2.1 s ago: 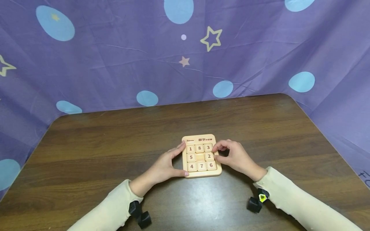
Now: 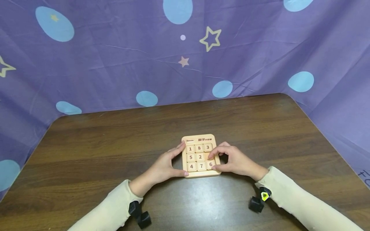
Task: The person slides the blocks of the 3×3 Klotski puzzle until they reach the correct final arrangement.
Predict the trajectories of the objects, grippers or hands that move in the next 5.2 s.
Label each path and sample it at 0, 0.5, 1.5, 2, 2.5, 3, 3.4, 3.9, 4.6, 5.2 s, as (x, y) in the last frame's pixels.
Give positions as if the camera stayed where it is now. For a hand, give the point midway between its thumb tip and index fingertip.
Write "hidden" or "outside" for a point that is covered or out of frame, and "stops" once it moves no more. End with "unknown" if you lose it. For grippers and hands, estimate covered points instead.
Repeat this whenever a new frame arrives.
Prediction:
wooden number 6 tile: (210, 165) (210, 160) (209, 156) stops
wooden number 7 tile: (201, 166) (201, 166) (201, 166) (201, 166) (201, 166) (201, 166) (203, 166) (210, 165) hidden hidden
right hand: (207, 164) (206, 160) (201, 152) (196, 163) (193, 167) (193, 167) (195, 167) (202, 167) (199, 162) (197, 158)

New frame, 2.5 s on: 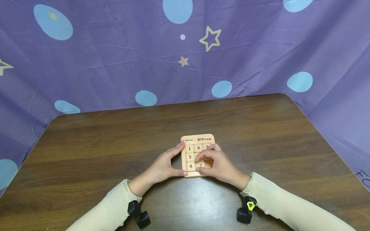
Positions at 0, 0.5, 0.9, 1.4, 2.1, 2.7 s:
wooden number 7 tile: (201, 166) (201, 166) (202, 166) (210, 165) hidden hidden
right hand: (193, 167) (193, 167) (194, 167) (201, 167) (199, 162) (197, 158)

